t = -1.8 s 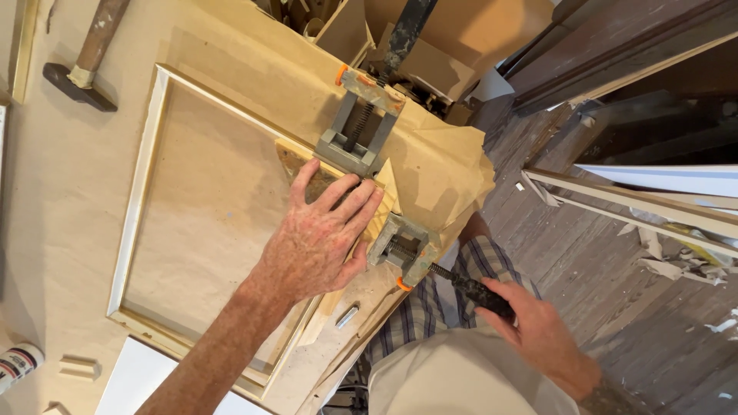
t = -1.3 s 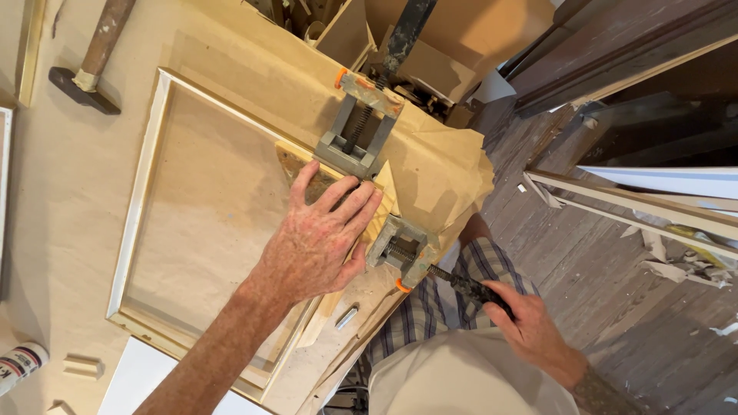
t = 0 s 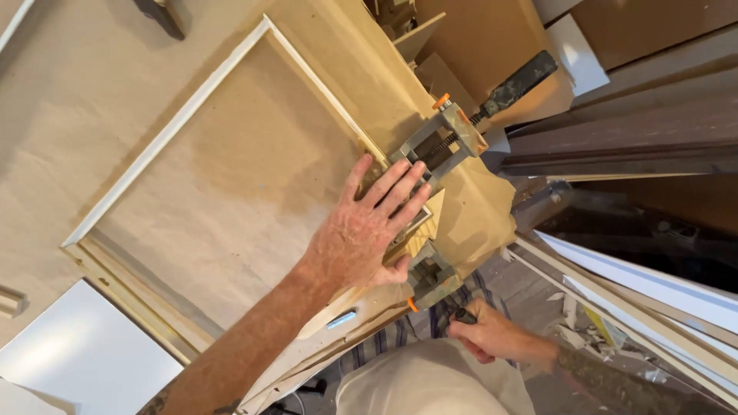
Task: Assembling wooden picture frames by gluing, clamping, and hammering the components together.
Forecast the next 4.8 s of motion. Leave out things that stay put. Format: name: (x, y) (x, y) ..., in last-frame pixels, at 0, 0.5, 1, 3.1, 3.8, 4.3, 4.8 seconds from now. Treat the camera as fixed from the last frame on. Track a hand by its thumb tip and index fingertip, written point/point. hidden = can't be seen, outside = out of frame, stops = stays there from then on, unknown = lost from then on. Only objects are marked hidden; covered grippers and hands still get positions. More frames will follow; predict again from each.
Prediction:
gold wooden picture frame: (244, 217) (252, 199) (254, 209) stops
paint-stained triangular plate: (371, 173) (365, 167) (363, 163) (383, 212) stops
metal strip of V-nails: (341, 319) (341, 319) (341, 319) (341, 319) (366, 362) (390, 406) outside
gray screw clamp with black handle: (438, 286) (440, 284) (454, 291) (421, 327) stops
left hand: (412, 261)/(429, 184) (418, 257)/(442, 207) (437, 229)/(439, 200) outside (356, 327)/(344, 305) outside outside
right hand: (446, 328)/(477, 349) (439, 318)/(475, 341) (450, 321)/(464, 341) (682, 333)/(645, 271) (552, 347)/(542, 341) outside outside

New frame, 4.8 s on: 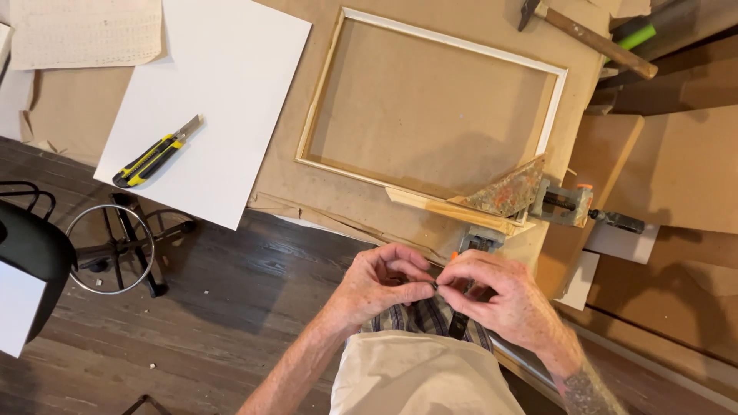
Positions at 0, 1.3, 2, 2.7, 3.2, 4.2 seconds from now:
metal strip of V-nails: (434, 285) (411, 315) (394, 255) (386, 221) stops
left hand: (429, 292)/(427, 268) (407, 330)/(404, 297) (402, 262)/(401, 250) (440, 241)/(441, 231) (518, 221)/(517, 223) (517, 216)/(523, 226)
right hand: (441, 291)/(438, 286) (417, 339)/(406, 321) (474, 284)/(468, 286) (566, 266)/(568, 259) (531, 221)/(528, 217) (529, 223)/(524, 215)

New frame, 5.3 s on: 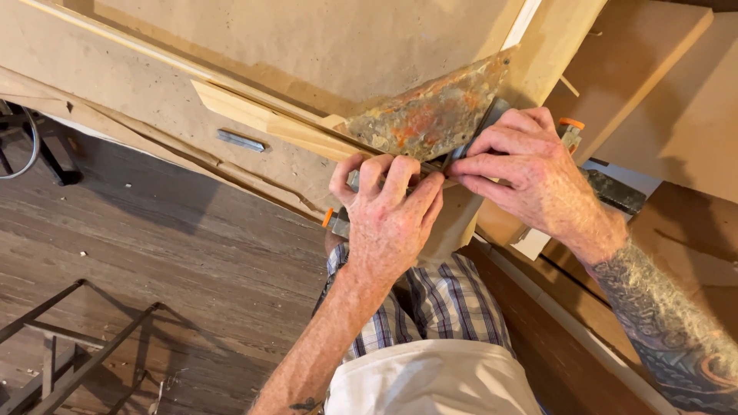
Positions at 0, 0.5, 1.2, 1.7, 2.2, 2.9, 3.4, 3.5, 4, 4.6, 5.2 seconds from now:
wooden-handled hammer: hidden hidden outside (532, 261) (503, 256) (506, 258) (504, 259) (506, 259) (512, 260) (513, 260) (540, 271)
left hand: (432, 171)/(435, 181) (434, 176)/(432, 189) (422, 179)/(425, 193) (425, 181)/(432, 186) (416, 181)/(428, 187) (414, 183)/(427, 189) (415, 184)/(429, 184) (412, 183)/(428, 183) (410, 184)/(428, 181) (414, 184)/(428, 183) (424, 183)/(428, 182)

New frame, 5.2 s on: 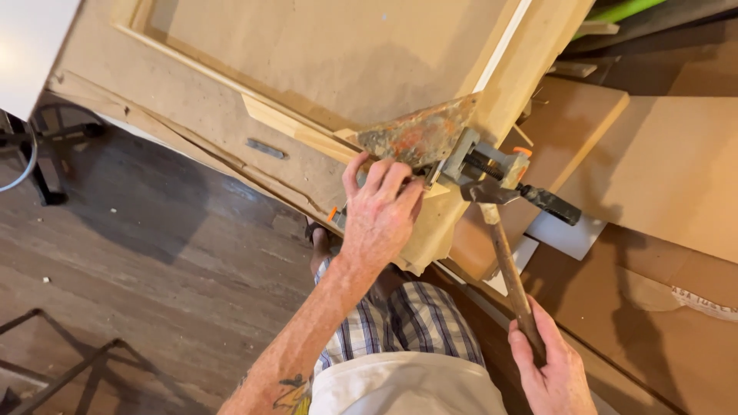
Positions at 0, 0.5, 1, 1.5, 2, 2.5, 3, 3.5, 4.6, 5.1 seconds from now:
wooden-handled hammer: (507, 265) (501, 252) (506, 235) (560, 228) (476, 243) (513, 235) (482, 246) (520, 230) (492, 232) (639, 135)
left hand: (414, 187)/(418, 183) (420, 204)/(430, 123) (421, 201)/(428, 122) (432, 194)/(434, 118) (417, 194)/(428, 114) (415, 193)/(424, 115) (412, 196)/(421, 116) (416, 195)/(423, 115) (413, 195)/(422, 116) (418, 212)/(429, 165)
right hand: (519, 335)/(524, 298) (524, 333)/(514, 322) (513, 312)/(504, 305) (547, 323)/(535, 312) (488, 305)/(489, 307) (504, 312)/(499, 309) (488, 304)/(484, 303) (508, 306)/(504, 301) (494, 308)/(491, 296) (645, 211)/(619, 226)

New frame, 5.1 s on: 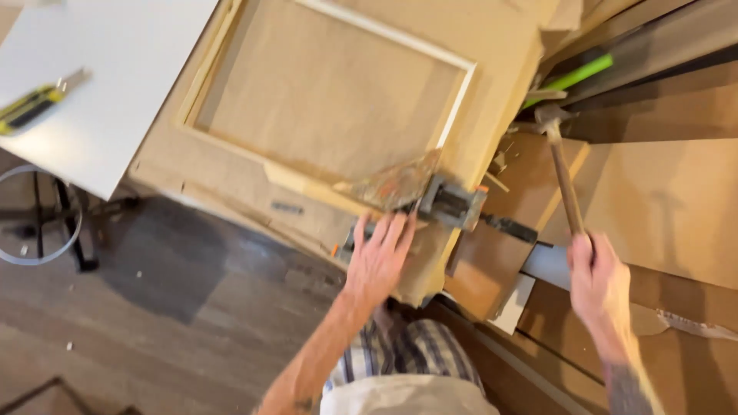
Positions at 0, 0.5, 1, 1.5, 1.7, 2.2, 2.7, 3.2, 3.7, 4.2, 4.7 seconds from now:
wooden-handled hammer: (565, 179) (500, 40) (513, 51) stops
gray screw clamp with black handle: (345, 248) (345, 248) (359, 259) (360, 251) (364, 251) (367, 250) (367, 265) (360, 257) stops
left hand: (406, 250)/(410, 211) (411, 280)/(420, 266) (358, 288)/(345, 298) (357, 279)/(346, 299) (360, 281)/(348, 301) (364, 280)/(343, 303) (368, 295)/(355, 321) (338, 318)/(347, 328) (351, 326)/(330, 316) (355, 324)/(341, 318) (328, 309)/(344, 333)
right hand: (581, 236)/(568, 250) (526, 91)/(535, 75) (481, 236)/(501, 241) (488, 228)/(501, 241) (494, 222)/(506, 232) (497, 225)/(507, 233) (494, 234)/(510, 236) (522, 225)/(516, 249) (532, 228)/(516, 252) (530, 233)/(519, 249) (523, 255)/(530, 236)

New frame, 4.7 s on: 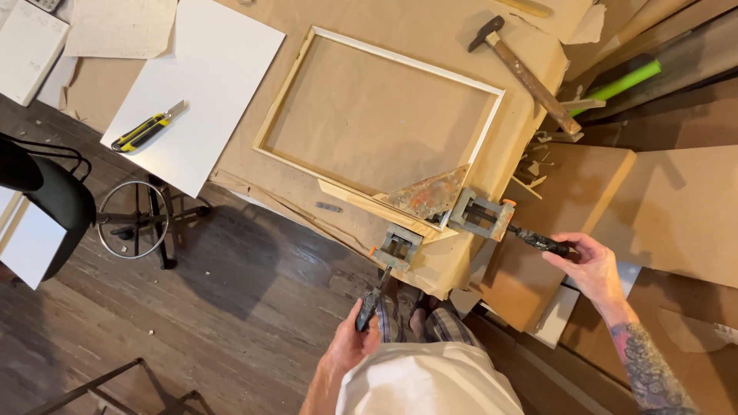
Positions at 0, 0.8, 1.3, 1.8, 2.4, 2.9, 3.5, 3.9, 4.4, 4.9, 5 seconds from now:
gold wooden picture frame: (381, 124) (381, 124) (381, 124) (377, 118) (230, 93) outside outside outside outside outside outside
paint-stained triangular plate: (432, 194) (440, 194) (392, 131) stops
mitered wooden spacer strip: (383, 211) (383, 211) (383, 211) (371, 213) (357, 200) (357, 200) (357, 200) (357, 200) hidden hidden hidden
left hand: (360, 300)/(374, 322) (439, 220)/(427, 169) (397, 165)/(388, 126) (384, 203)/(378, 193) (180, 5)/outside outside outside outside outside outside outside
right hand: (544, 258)/(552, 240) (577, 253)/(580, 242) (520, 181)/(512, 167) (479, 144)/(472, 139) (455, 81)/outside outside/(243, 367) outside outside outside outside outside

